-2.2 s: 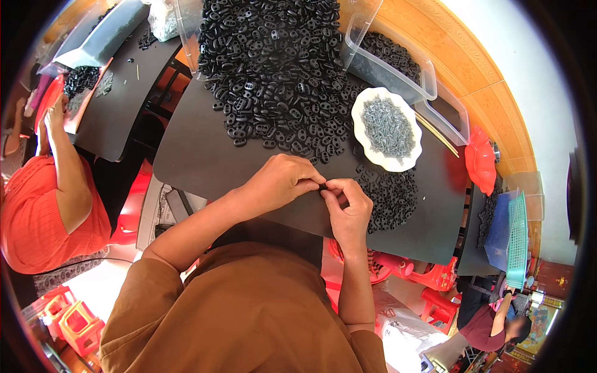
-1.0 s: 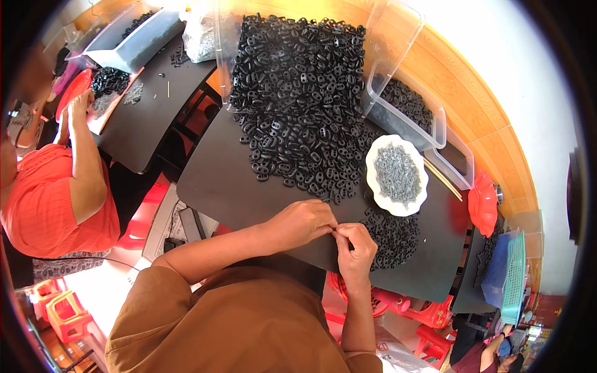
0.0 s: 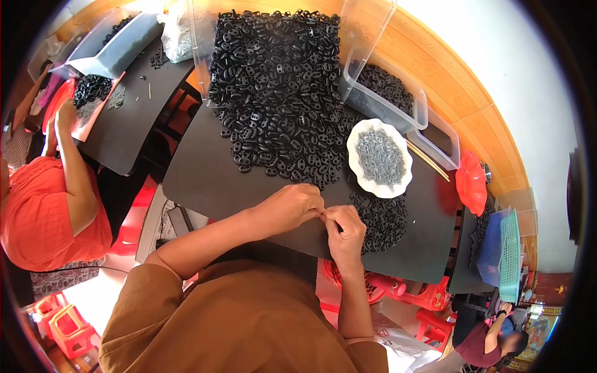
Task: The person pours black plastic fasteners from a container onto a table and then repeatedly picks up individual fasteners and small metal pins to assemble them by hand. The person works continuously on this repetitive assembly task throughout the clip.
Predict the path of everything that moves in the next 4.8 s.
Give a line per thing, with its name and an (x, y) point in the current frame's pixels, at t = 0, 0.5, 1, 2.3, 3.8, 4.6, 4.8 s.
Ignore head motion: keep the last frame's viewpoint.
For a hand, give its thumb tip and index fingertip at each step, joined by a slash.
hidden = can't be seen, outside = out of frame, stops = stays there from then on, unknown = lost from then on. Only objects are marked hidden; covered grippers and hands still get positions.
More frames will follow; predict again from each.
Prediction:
black plastic fastener: (323, 215) (321, 213) (329, 208) (331, 212) (331, 216) (358, 212) (352, 206)
left hand: (316, 215)/(318, 211) (317, 213)/(320, 208) (323, 208)/(324, 208) (326, 207)/(324, 214) (325, 209)/(326, 215) (328, 209)/(331, 210) (327, 209)/(331, 209)
right hand: (328, 214)/(329, 216) (326, 215)/(328, 213) (324, 216)/(331, 202) (326, 217)/(331, 205) (322, 224)/(333, 210) (367, 210)/(356, 207) (360, 208)/(353, 204)

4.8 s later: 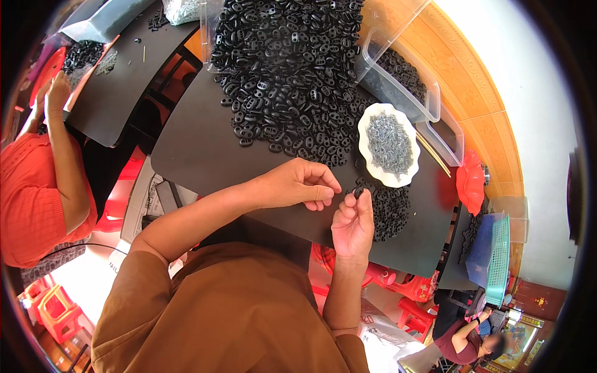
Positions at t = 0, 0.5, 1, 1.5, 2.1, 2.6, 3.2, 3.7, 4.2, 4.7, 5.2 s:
small black plastic fastener insert: hidden hidden hidden hidden hidden hidden (410, 185) (419, 195) (341, 195) (336, 194) (336, 194)
left hand: (334, 193)/(337, 194) (329, 196)/(333, 195) (318, 203)/(328, 195) (335, 228)/(357, 212) (401, 192)/(399, 190) (392, 185)/(390, 185) (390, 183)/(390, 179) (332, 201)/(338, 197) (326, 180)/(329, 178) (325, 193)/(329, 190) (324, 191)/(328, 190)
right hand: (366, 195)/(360, 190) (405, 134)/(407, 132) (426, 178)/(428, 175) (408, 182)/(411, 176) (410, 186)/(413, 183) (407, 186)/(412, 177) (407, 186)/(411, 183) (412, 195)/(416, 195) (343, 195)/(344, 192) (338, 195)/(338, 190) (335, 197)/(337, 189)

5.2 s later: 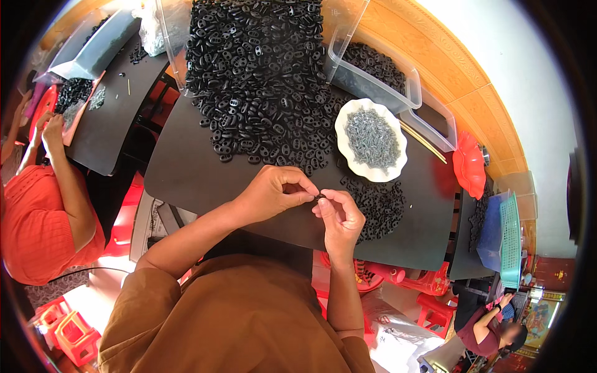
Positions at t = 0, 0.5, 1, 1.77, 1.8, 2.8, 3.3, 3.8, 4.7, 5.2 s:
small black plastic fastener insert: (321, 197) (319, 197) (320, 198) (321, 196) (321, 196) (318, 200) (313, 201) (319, 198) (314, 199) (311, 204)
black oval plastic fastener: hidden hidden hidden hidden hidden hidden hidden (291, 151) (314, 194) (309, 203)
left hand: (308, 196)/(312, 194) (308, 197)/(310, 195) (308, 197)/(310, 195) (309, 197)/(310, 194) (308, 197)/(311, 194) (311, 202)/(314, 195) (265, 157)/(269, 147) (285, 156)/(288, 150) (308, 196)/(316, 191) (301, 204)/(311, 198)
right hand: (321, 200)/(321, 192) (319, 201)/(319, 193) (319, 202)/(319, 193) (320, 202)/(320, 194) (319, 202)/(320, 194) (315, 204)/(316, 198) (313, 204)/(314, 199) (317, 201)/(320, 196) (312, 202)/(316, 199) (309, 205)/(317, 205)

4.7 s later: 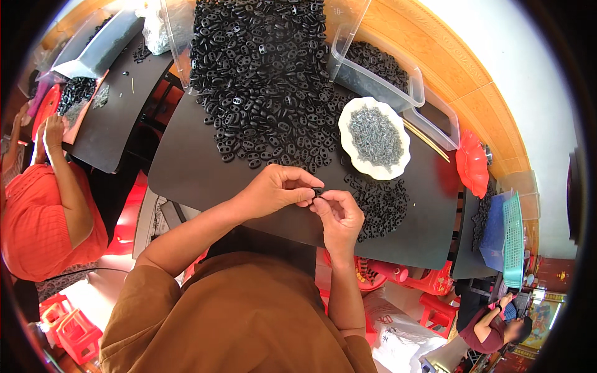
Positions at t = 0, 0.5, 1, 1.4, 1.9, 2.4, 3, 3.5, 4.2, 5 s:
black oval plastic fastener: (317, 191) (312, 201) (315, 203) (317, 208) (316, 210) (319, 209) (317, 209) hidden hidden hidden
left hand: (311, 194)/(320, 188) (305, 202)/(314, 196) (309, 205)/(319, 199) (311, 210)/(318, 204) (310, 211)/(316, 205) (312, 210)/(317, 204) (311, 210)/(315, 204) (313, 202)/(323, 187) (324, 201)/(327, 194) (361, 148)/(363, 147)
right hand: (316, 199)/(320, 196) (312, 202)/(320, 202) (317, 210)/(323, 206) (319, 211)/(324, 207) (320, 214)/(323, 211) (320, 212)/(325, 211) (320, 212)/(325, 212) (401, 98)/(404, 94) (344, 209)/(354, 197) (346, 198)/(352, 192)

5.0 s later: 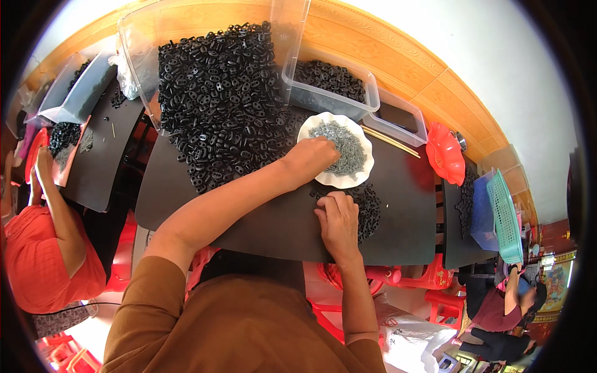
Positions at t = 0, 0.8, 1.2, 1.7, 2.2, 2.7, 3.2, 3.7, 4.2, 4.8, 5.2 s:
small black plastic fastener insert: hidden (319, 191) (339, 188) (323, 201) (308, 205) (306, 206) (304, 208) (306, 212) (299, 220) (289, 219) (288, 216)
left hand: (325, 162)/(327, 160) (305, 180)/(307, 187) (331, 153)/(328, 150) (315, 189)/(315, 193) (300, 203)/(302, 206) (298, 201)/(300, 205) (299, 207)/(301, 210) (299, 212)/(299, 211) (258, 192)/(261, 185) (272, 205)/(277, 198) (280, 211)/(283, 204)
right hand: (317, 211)/(321, 204) (318, 193)/(321, 187) (340, 187)/(341, 186) (325, 202)/(323, 197) (307, 208)/(311, 202) (306, 208)/(310, 203) (304, 212)/(306, 210) (305, 214)/(308, 212) (301, 222)/(304, 220) (293, 220)/(294, 217) (290, 220)/(297, 212)

